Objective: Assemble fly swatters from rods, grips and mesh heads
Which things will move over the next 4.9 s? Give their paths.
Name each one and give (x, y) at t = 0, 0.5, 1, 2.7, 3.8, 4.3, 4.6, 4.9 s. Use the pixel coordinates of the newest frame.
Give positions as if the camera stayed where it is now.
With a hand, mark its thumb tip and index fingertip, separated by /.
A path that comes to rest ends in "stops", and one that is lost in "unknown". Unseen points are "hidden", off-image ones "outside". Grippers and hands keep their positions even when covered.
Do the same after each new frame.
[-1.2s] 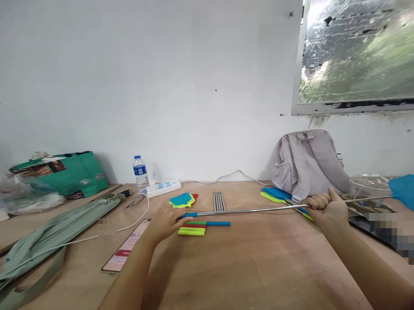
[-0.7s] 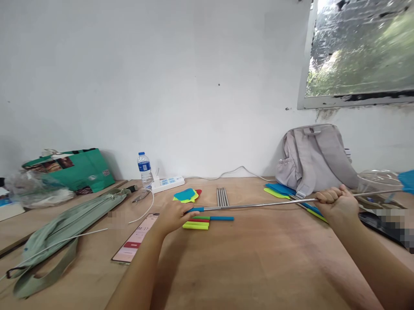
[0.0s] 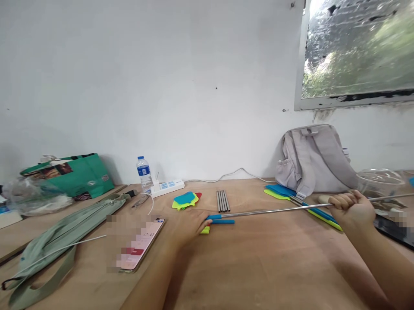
blue telescopic fly swatter: (310, 207) (307, 192) (298, 195) (269, 186) hidden (225, 216) (226, 216) (234, 218)
left hand: (210, 220)/(208, 220) (199, 209)/(201, 203) (204, 212)/(205, 206) (159, 211)/(153, 213) unknown
right hand: (351, 192)/(359, 203) (303, 192)/(306, 192) (281, 197)/(277, 203) unknown

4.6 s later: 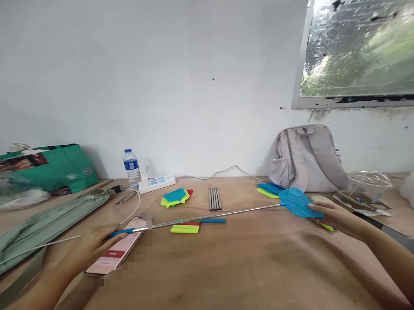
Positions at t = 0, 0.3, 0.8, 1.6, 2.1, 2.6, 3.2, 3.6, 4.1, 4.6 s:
blue telescopic fly swatter: (217, 216) (225, 218) (232, 210) (250, 211) (258, 212) (250, 221) (246, 214) (207, 191) (265, 183) (287, 198)
left hand: (128, 233)/(122, 238) (139, 233)/(132, 235) (145, 220)/(133, 225) (191, 215)/(179, 221) (207, 216)/(195, 223) (225, 224)/(213, 229) (220, 219)/(206, 230) (216, 215)/(218, 226) (226, 241)/(230, 232) (184, 206)/(184, 205)
right hand: (306, 208)/(306, 208) (309, 216)/(308, 211) (319, 216)/(322, 215) (298, 213)/(300, 215) (297, 219)/(300, 224) (271, 224)/(271, 230) (283, 199)/(266, 208) (257, 214)/(252, 213) (257, 203)/(250, 208) (299, 205)/(300, 208)

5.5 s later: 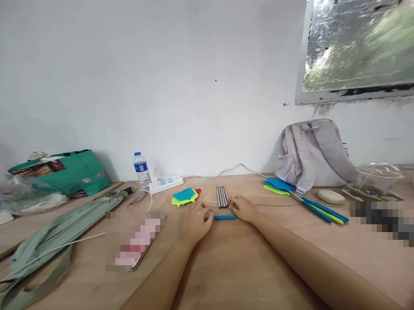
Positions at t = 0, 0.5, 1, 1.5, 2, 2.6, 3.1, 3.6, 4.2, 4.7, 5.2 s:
blue handle grip: (224, 217) (235, 217) (241, 218) (245, 218) (249, 218) (251, 221) (252, 231) (252, 229) (254, 228) stops
silver metal rod: (227, 196) (234, 197) (268, 190) (274, 197) (269, 191) (264, 192) (252, 197) (251, 196) (255, 204) (254, 206) (259, 207)
left hand: (208, 211)/(211, 210) (234, 217)/(236, 216) (242, 217)/(239, 210) (247, 227)/(247, 218) (245, 230)/(251, 220) (247, 236)/(253, 223) (243, 232)/(247, 227) (244, 185)/(242, 174) (267, 184)/(248, 190) (262, 193)/(247, 195) (273, 201)/(258, 201)
right hand: (231, 207)/(229, 206) (239, 204)/(241, 204) (260, 194)/(257, 200) (257, 205)/(255, 201) (258, 204)/(256, 204) (255, 204)/(254, 206) (250, 215)/(249, 219) (245, 225)/(251, 230) (244, 229)/(252, 234) (245, 231)/(251, 232) (250, 237)/(253, 236)

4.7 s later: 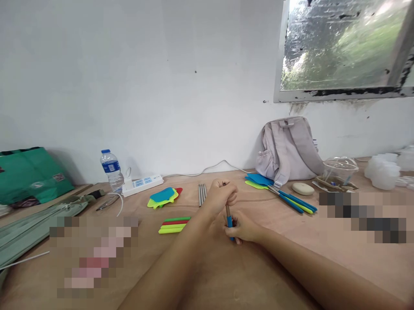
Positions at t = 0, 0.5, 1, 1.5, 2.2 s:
silver metal rod: (228, 207) (236, 207) (233, 206) (222, 205) (223, 202)
left hand: (239, 191)/(224, 194) (249, 198)/(235, 199) (249, 194)/(234, 194) (229, 188)/(219, 191) (225, 181)/(222, 185)

